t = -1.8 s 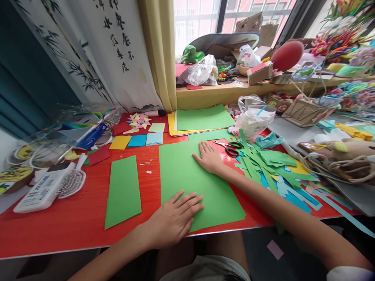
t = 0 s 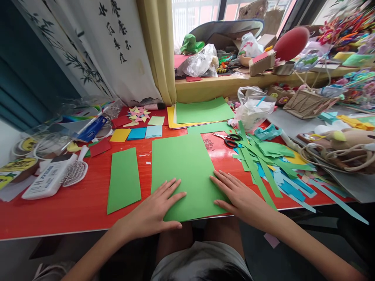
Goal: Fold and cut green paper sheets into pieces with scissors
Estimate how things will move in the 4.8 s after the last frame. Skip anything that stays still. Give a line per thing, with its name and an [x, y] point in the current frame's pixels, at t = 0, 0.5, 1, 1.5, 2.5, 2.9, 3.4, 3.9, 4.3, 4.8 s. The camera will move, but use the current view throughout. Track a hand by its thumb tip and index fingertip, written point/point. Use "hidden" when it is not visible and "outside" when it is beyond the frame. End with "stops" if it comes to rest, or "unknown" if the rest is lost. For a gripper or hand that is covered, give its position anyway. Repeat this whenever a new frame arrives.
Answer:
green paper sheet: [185, 173] [185, 173] [186, 168] [186, 170] [185, 168] [186, 167] [184, 165] [187, 164] stops
left hand: [179, 227]/[186, 194] [179, 224]/[187, 193] [181, 213]/[184, 186] [181, 211]/[181, 195] [160, 198]/[170, 197] [154, 182]/[160, 184] [166, 166]/[169, 170] [183, 156]/[181, 160] [186, 152]/[183, 154] [186, 152]/[184, 153]
right hand: [215, 201]/[210, 178] [213, 219]/[206, 187] [214, 203]/[208, 183] [216, 210]/[208, 191] [234, 206]/[217, 198] [232, 207]/[217, 198] [224, 209]/[213, 196] [223, 209]/[218, 190] [218, 209]/[213, 193] [217, 209]/[214, 193]

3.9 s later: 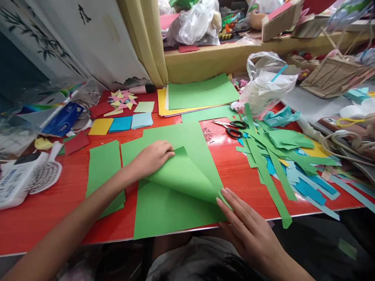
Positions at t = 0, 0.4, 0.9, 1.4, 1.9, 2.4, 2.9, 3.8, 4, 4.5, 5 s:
left hand: [174, 153]/[172, 156] [178, 147]/[175, 149] [178, 146]/[176, 147] [180, 146]/[177, 147] [180, 146]/[177, 147] [179, 146]/[176, 145] [205, 202]/[208, 181] [164, 195]/[172, 169] [152, 183]/[156, 158] [141, 170]/[144, 151] [209, 235]/[204, 199]
right hand: [223, 219]/[217, 201] [217, 218]/[211, 199] [216, 219]/[211, 199] [216, 219]/[211, 198] [217, 220]/[212, 198] [221, 224]/[215, 204] [223, 228]/[217, 208] [225, 230]/[221, 210] [229, 231]/[224, 212] [233, 231]/[227, 214] [228, 230]/[226, 214]

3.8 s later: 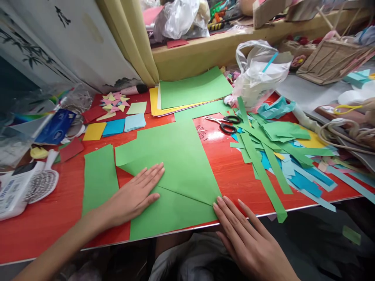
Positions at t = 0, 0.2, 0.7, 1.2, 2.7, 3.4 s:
green paper sheet: [173, 156] [173, 157] [172, 157] [168, 158] [165, 162] [166, 163]
black-handled scissors: [225, 123] [225, 123] [225, 123] [225, 123] [223, 123] [222, 133]
left hand: [159, 196]/[166, 170] [147, 185]/[150, 160] [135, 173]/[138, 154] [204, 234]/[198, 198] [148, 187]/[156, 183] [144, 187]/[159, 182]
right hand: [219, 228]/[214, 208] [223, 229]/[217, 211] [226, 229]/[220, 212] [221, 228]/[219, 212] [230, 125]/[228, 123] [229, 137]/[221, 120]

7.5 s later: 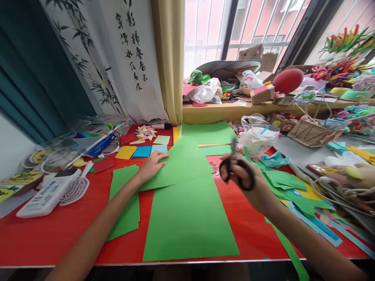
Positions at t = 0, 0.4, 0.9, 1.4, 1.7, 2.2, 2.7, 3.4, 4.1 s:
green paper sheet: [185, 160] [180, 167] [181, 162] [181, 141] [183, 132] [190, 129] [190, 121] stops
black-handled scissors: [236, 167] [207, 178] [208, 182] [208, 183] [208, 185] [211, 183] [213, 183] [215, 184] [215, 185]
left hand: [166, 162]/[170, 157] [165, 169]/[164, 161] [159, 164]/[158, 167] [155, 150]/[156, 151] [153, 149]/[154, 149] [157, 152]/[157, 153] [155, 153]/[155, 153] stops
right hand: [230, 164]/[222, 161] [202, 178]/[198, 178] [201, 183]/[197, 182] [201, 184]/[199, 185] [200, 190]/[199, 188] [203, 186]/[199, 182] [205, 185]/[199, 182] [209, 186]/[200, 183] [209, 189]/[201, 186]

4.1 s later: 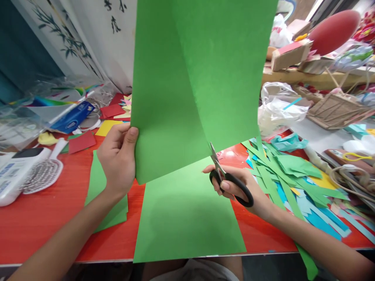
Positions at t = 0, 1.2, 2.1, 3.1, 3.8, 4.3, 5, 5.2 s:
green paper sheet: [196, 78] [200, 86] [202, 95] [205, 108] [204, 117] [206, 119] [208, 122] [208, 126]
left hand: [135, 129]/[137, 130] [142, 130]/[143, 129] [148, 133]/[149, 133] [155, 137]/[155, 137] [158, 139]/[158, 139] [159, 141]/[159, 140] [162, 142]/[162, 142] [163, 145]/[163, 144]
right hand: [218, 183]/[204, 175] [215, 182]/[206, 176] [214, 181]/[208, 175] [215, 177]/[217, 184] [215, 177]/[219, 185] [216, 177]/[221, 185] [217, 177]/[220, 185] [220, 174]/[223, 190]

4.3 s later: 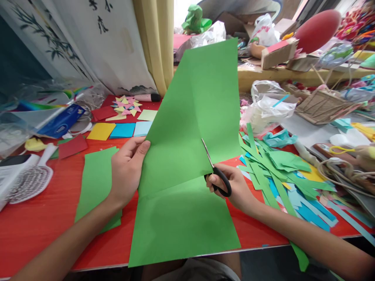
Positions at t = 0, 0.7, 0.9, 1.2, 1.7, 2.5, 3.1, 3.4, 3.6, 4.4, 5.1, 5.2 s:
green paper sheet: [196, 119] [198, 122] [199, 126] [202, 129] [202, 128] [204, 133] [204, 133] [204, 134] [204, 135] [206, 140] [208, 144] [209, 146]
black-handled scissors: [216, 172] [217, 171] [220, 171] [223, 171] [220, 170] [223, 169] [221, 168] [220, 168] [221, 167] [222, 166] [223, 164] [226, 163]
left hand: [150, 142]/[151, 142] [153, 143]/[154, 144] [154, 146]/[154, 145] [157, 149]/[157, 150] [156, 148]/[157, 150] [159, 151]/[160, 152] [160, 152]/[160, 153] [160, 151]/[160, 152] [161, 152]/[161, 153] [163, 154]/[164, 156] [166, 156]/[167, 155] [167, 157]/[168, 157]
right hand: [208, 176]/[213, 184] [209, 176]/[213, 184] [211, 173]/[216, 189] [209, 174]/[227, 192] [207, 174]/[225, 192] [210, 171]/[223, 180] [208, 174]/[220, 179] [208, 173]/[218, 178] [210, 172]/[221, 176] [211, 167]/[226, 178] [213, 166]/[229, 176] [215, 163]/[230, 176]

